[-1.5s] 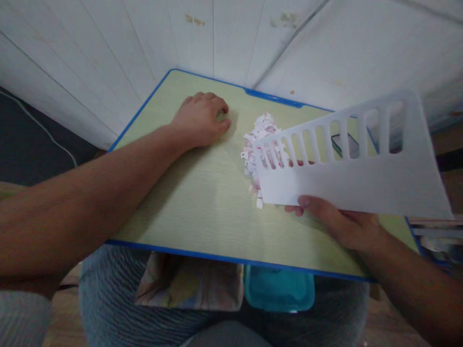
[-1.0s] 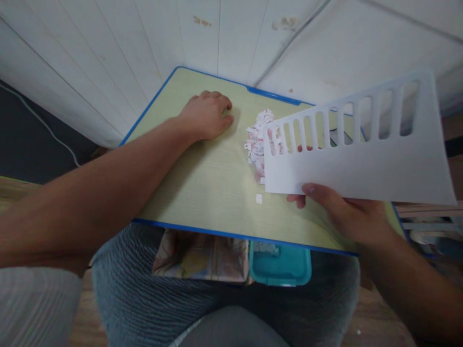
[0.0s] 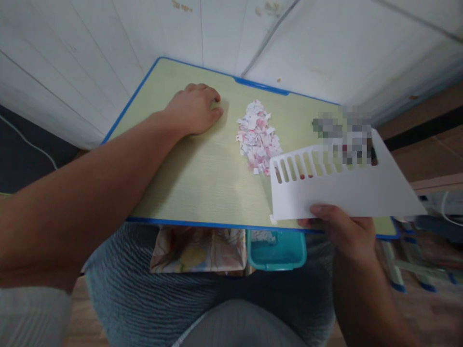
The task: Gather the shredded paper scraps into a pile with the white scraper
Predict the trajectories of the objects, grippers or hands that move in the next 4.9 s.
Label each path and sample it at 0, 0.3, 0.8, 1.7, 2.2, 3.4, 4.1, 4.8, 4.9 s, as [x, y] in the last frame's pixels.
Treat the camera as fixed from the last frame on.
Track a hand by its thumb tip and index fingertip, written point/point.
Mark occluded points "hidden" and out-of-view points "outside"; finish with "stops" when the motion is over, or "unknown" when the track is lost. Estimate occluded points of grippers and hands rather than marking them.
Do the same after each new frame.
white slotted plastic scraper: [337, 181] [333, 183] [350, 173] [313, 182] [297, 188] [336, 164] [341, 166] [351, 177] [356, 180]
right hand: [306, 206]/[309, 215] [306, 204]/[309, 215] [314, 189]/[310, 201] [280, 204]/[286, 226] [267, 218]/[270, 236] [297, 178]/[290, 196] [301, 181]/[295, 196] [309, 187]/[309, 200] [312, 191]/[313, 202]

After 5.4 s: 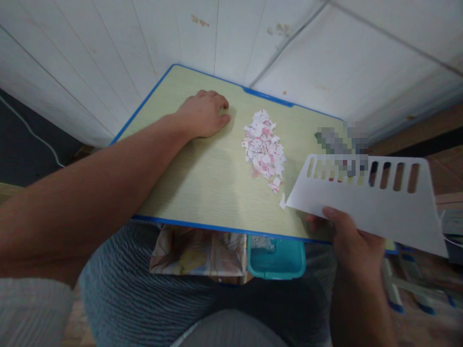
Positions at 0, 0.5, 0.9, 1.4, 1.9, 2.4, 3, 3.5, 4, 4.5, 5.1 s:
white slotted plastic scraper: [366, 198] [366, 203] [365, 208] [368, 207] [365, 208] [359, 216] [345, 213] [322, 204] [317, 208] [347, 174] [320, 169]

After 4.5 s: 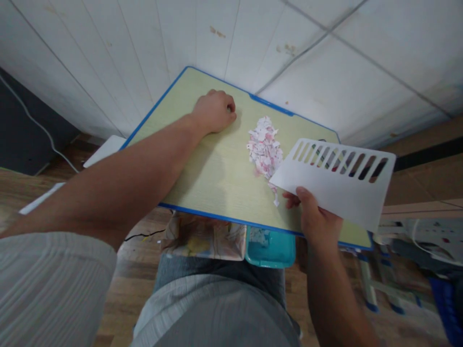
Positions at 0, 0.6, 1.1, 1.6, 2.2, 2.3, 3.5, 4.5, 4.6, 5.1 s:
white slotted plastic scraper: [333, 178] [312, 172] [312, 179] [308, 190] [292, 190] [295, 187] [298, 193] [301, 193] [329, 190] [318, 173]
left hand: [232, 115]/[235, 115] [233, 115]/[237, 114] [232, 111]/[232, 112] [232, 112]/[234, 112] [229, 120]/[229, 111] [223, 129]/[222, 114] [209, 153]/[209, 136] stops
right hand: [298, 187]/[291, 201] [282, 185]/[281, 207] [280, 192]/[280, 215] [274, 201]/[272, 226] [265, 205]/[274, 230] [266, 203]/[274, 230] [267, 207]/[272, 230] [271, 207]/[272, 229] [289, 201]/[286, 219] [285, 186]/[282, 208]

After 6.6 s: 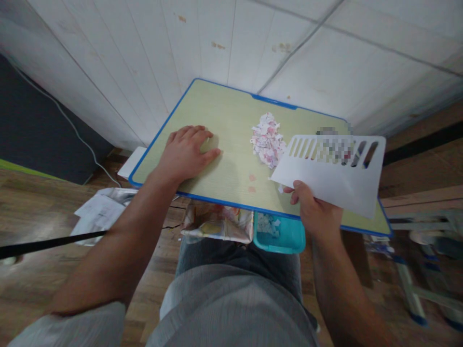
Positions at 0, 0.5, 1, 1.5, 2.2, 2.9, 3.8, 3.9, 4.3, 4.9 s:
white slotted plastic scraper: [331, 171] [305, 175] [302, 173] [306, 161] [296, 166] [286, 172] [297, 153] [296, 152] [290, 150] [281, 165]
right hand: [293, 182]/[295, 204] [275, 192]/[280, 215] [274, 189]/[278, 211] [278, 175]/[275, 195] [270, 185]/[278, 209] [264, 193]/[275, 216] [272, 167]/[268, 177] [271, 167]/[267, 175] [267, 165]/[264, 172] [266, 184]/[266, 189]

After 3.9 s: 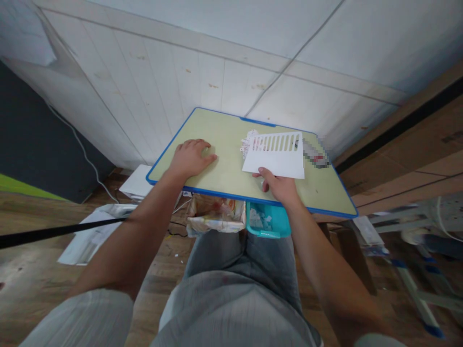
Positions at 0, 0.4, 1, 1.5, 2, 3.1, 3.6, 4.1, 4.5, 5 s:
white slotted plastic scraper: [275, 155] [271, 154] [264, 165] [264, 165] [262, 166] [278, 145] [291, 162] [290, 165] [291, 163] [296, 163]
left hand: [213, 156]/[210, 147] [214, 155]/[210, 146] [214, 154]/[209, 147] [214, 152]/[210, 146] [213, 152]/[208, 146] [213, 152]/[208, 146] [211, 150]/[205, 143] stops
right hand: [257, 167]/[256, 177] [254, 167]/[254, 174] [254, 181]/[255, 186] [252, 179]/[254, 182] [251, 181]/[254, 181] [267, 145]/[271, 145] [277, 173]/[279, 176] [280, 177]/[281, 179] [282, 176]/[283, 181] [284, 175]/[285, 177]

